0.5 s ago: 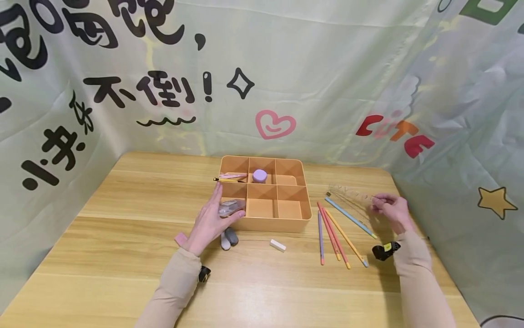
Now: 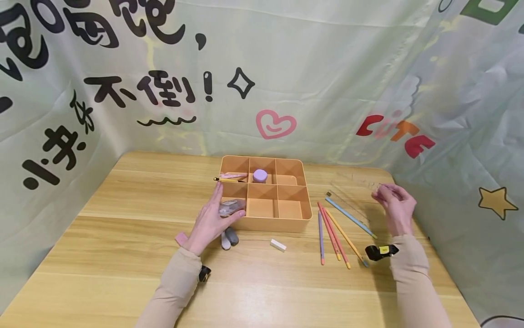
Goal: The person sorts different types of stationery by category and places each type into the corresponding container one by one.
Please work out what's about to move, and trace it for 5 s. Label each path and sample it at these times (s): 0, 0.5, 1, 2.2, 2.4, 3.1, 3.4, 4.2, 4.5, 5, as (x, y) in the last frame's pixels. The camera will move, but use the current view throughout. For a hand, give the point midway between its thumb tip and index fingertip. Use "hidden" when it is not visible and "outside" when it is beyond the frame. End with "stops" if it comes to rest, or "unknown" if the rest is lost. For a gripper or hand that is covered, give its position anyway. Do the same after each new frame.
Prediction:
clear patterned ruler: (358, 182) (347, 173) (326, 170) (300, 176) stops
right hand: (386, 186) (377, 173) (355, 166) (323, 163) (320, 164) (315, 168) (314, 168) (331, 179) (338, 187) (359, 202)

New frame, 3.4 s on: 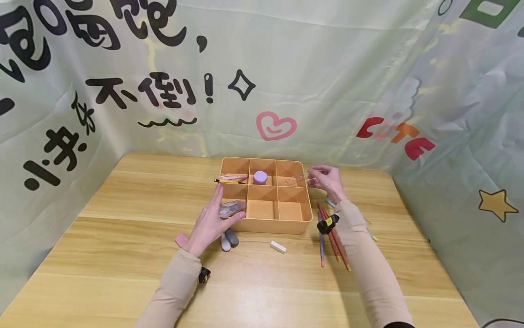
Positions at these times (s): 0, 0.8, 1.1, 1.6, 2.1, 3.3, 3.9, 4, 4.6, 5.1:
clear ruler with dark square mark: (345, 207) (345, 207) (345, 207) (345, 207) (345, 207) (354, 210) (354, 209) (354, 209) (354, 209) (360, 207)
right hand: (314, 170) (331, 181) (338, 189) (359, 203) (369, 216) (371, 224) (371, 225) (372, 225) (372, 225) (376, 218)

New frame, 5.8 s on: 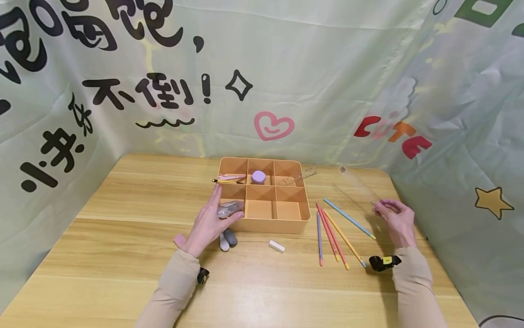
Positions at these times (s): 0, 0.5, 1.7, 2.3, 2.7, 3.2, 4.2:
clear ruler with dark square mark: (360, 186) (356, 175) (313, 170) (300, 176) (297, 177) stops
right hand: (382, 203) (379, 191) (339, 172) (323, 169) (320, 170) stops

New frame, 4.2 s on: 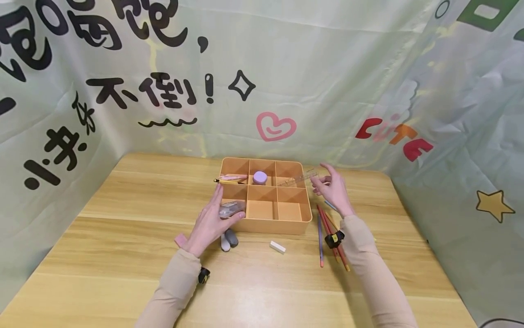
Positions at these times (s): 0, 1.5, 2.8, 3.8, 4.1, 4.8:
white rectangular eraser: (278, 247) (278, 247) (278, 247) (273, 244) (272, 243) (279, 221)
right hand: (321, 170) (316, 203) (283, 250) (279, 250) (278, 249) (283, 225)

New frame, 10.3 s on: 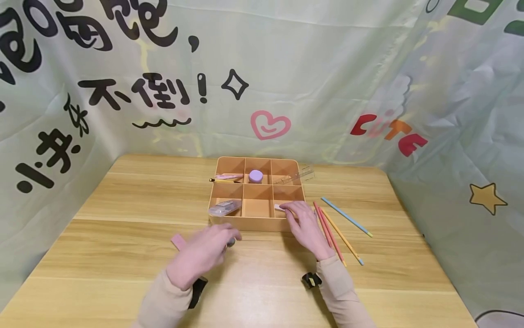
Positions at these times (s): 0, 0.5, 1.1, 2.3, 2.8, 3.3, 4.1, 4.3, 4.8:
pair of gray and white oval erasers: (230, 241) hidden hidden (237, 240) (243, 238) (258, 215) (289, 207) stops
left hand: (234, 245) (239, 248) (239, 241) (237, 242) (249, 238) (261, 216) (295, 203) stops
right hand: (287, 209) (287, 210) (286, 209) (306, 199) stops

